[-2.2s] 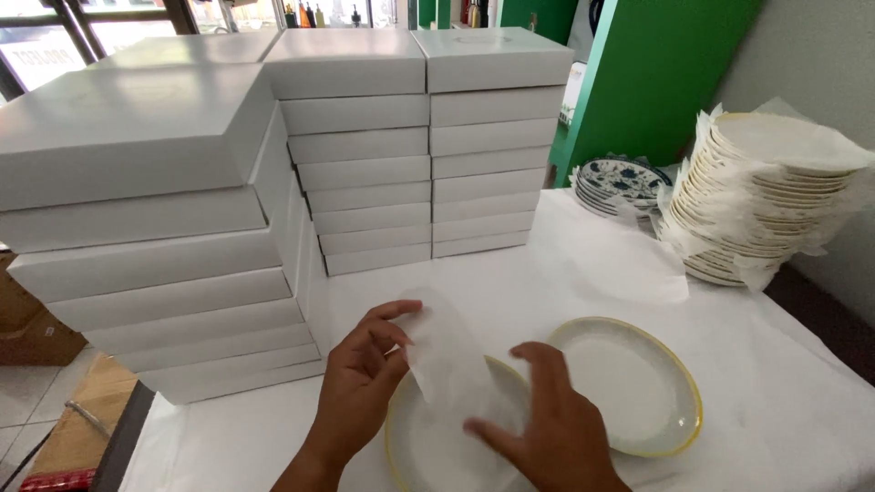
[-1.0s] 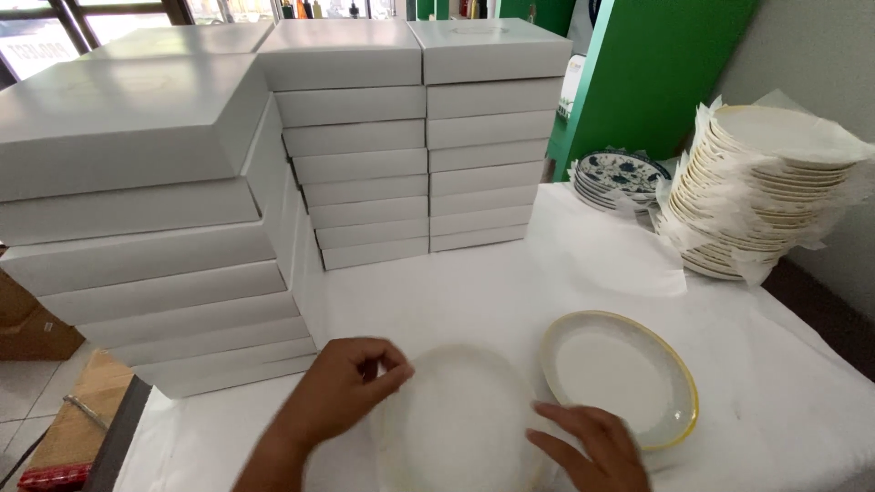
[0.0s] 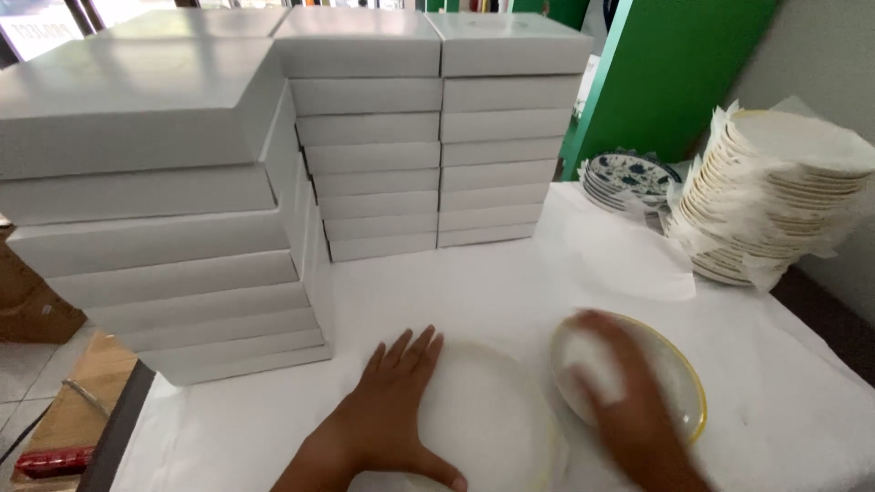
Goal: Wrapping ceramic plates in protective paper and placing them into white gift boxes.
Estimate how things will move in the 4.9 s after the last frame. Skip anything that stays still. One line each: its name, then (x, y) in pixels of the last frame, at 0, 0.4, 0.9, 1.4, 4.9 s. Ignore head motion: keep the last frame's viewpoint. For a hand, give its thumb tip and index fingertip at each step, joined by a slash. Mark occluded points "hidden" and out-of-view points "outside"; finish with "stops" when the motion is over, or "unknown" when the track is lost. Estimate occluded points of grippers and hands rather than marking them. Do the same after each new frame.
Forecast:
yellow-rimmed white plate: (632, 379) (628, 383) (627, 340) (485, 408) (467, 430)
left hand: (463, 491)/(439, 335) (400, 343)/(394, 332) (397, 355)/(375, 378) (405, 359)/(401, 382) outside
right hand: (570, 374)/(579, 326) (693, 378)/(683, 378) (694, 356)/(688, 332) (560, 384)/(533, 373) (568, 330)/(575, 353)

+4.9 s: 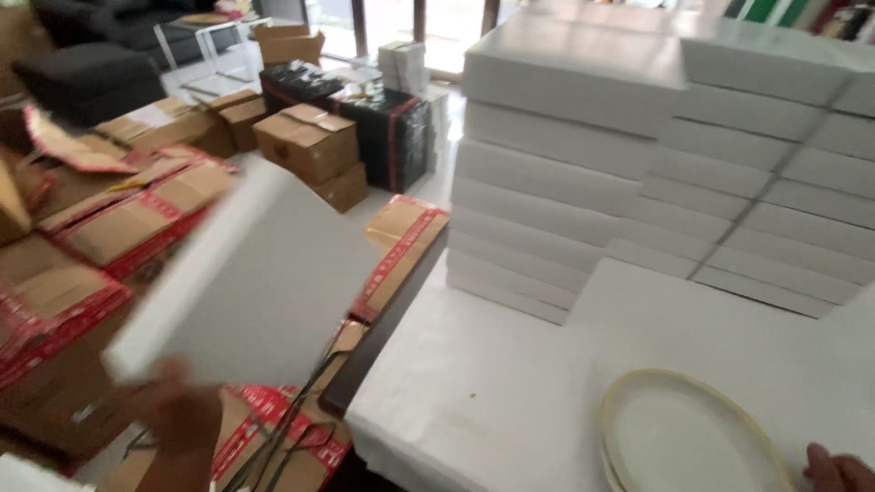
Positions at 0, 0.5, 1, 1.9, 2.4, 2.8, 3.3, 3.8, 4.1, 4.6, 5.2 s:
white gift box with gold emblem: (246, 280) outside (779, 329) (729, 330) (721, 329) (719, 331) (721, 344) (728, 351) (754, 376) (737, 334) (742, 337)
left hand: (172, 362)/(182, 369) (680, 359)/(627, 241) (754, 345)/(684, 229) (699, 345)/(687, 262) (704, 347)/(694, 284) (701, 350)/(689, 294) (696, 362)/(685, 305) (704, 385)/(692, 320) (710, 334)/(701, 355) (674, 298)/(635, 325) (670, 296)/(638, 329)
right hand: (814, 444)/(810, 474) outside (834, 360)/(851, 312) (748, 366)/(781, 328) (759, 376)/(781, 343) (780, 374)/(784, 339) (749, 379)/(780, 348) (756, 385)/(784, 341) (792, 366)/(821, 332) (780, 369)/(860, 316) (859, 382)/(841, 313)

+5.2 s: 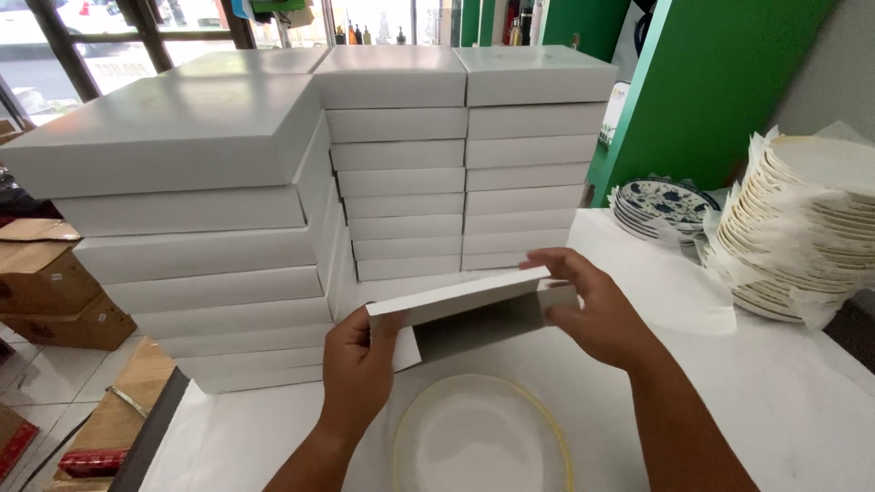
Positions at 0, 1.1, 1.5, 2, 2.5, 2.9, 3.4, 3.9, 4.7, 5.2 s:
yellow-rimmed white plate: (481, 447) (481, 447) (481, 447) (549, 458) (550, 450) (565, 454) (584, 436) (628, 473) hidden hidden
translucent white paper sheet: hidden hidden hidden (446, 450) (451, 448) (458, 435) outside hidden hidden hidden
white gift box with gold emblem: (468, 317) (479, 328) (472, 305) (475, 313) (474, 306) (477, 318) (503, 329) (562, 369) (516, 405) (463, 367)
left hand: (395, 308)/(381, 353) (391, 378)/(448, 343) (409, 369)/(445, 332) (414, 366)/(445, 324) (415, 366)/(441, 317) (424, 388)/(457, 343) (463, 433)/(475, 418) outside/(563, 486) (467, 366)/(453, 330) (423, 343)/(450, 357)
right hand: (556, 314)/(528, 262) (558, 279)/(546, 285) (570, 389)/(586, 411) (594, 397)/(555, 388) (613, 473)/(602, 446) outside/(631, 456) (640, 472)/(639, 445) (644, 428)/(630, 427) (626, 418)/(602, 364) (612, 397)/(653, 277)

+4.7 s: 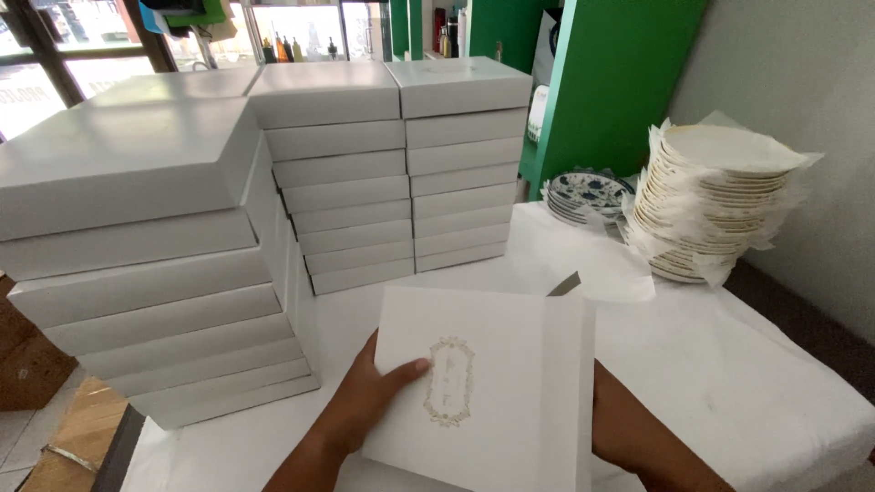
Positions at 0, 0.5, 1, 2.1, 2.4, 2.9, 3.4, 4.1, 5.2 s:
yellow-rimmed white plate: hidden hidden (424, 406) (409, 318) (414, 319) hidden hidden hidden hidden
white gift box with gold emblem: (476, 385) (425, 361) (406, 395) (414, 342) stops
left hand: (428, 357)/(412, 327) (386, 344)/(413, 354) (406, 370)/(436, 388) (353, 354)/(346, 324) (343, 342)/(349, 335) (326, 333)/(340, 321) (326, 332)/(339, 328) (315, 332)/(343, 319) (336, 346)/(336, 334)
right hand: (568, 380)/(545, 338) (552, 362)/(576, 257) (453, 364)/(430, 321) (453, 352)/(483, 294) (482, 330)/(520, 277) (504, 312)/(501, 298) (507, 305)/(504, 296) stops

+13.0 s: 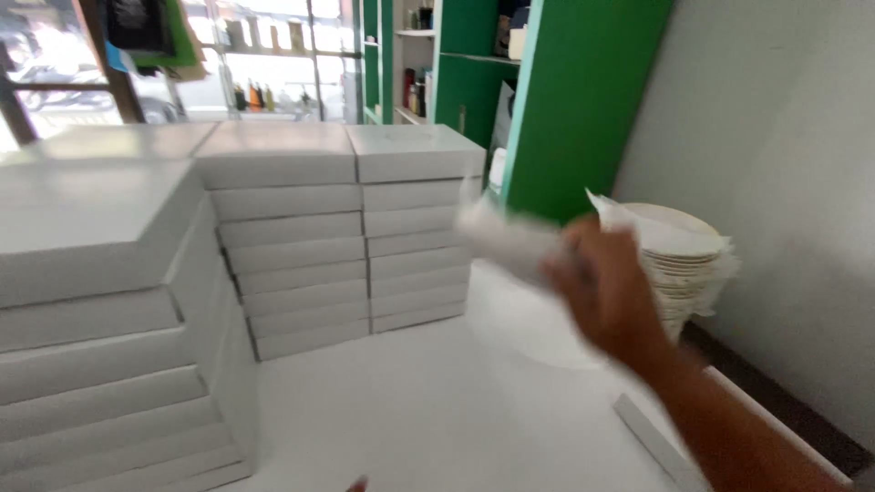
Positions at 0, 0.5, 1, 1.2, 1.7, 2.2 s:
yellow-rimmed white plate: (526, 249) (394, 463) outside outside outside outside
translucent white paper sheet: (517, 238) (391, 458) (378, 486) outside (667, 282) (532, 316)

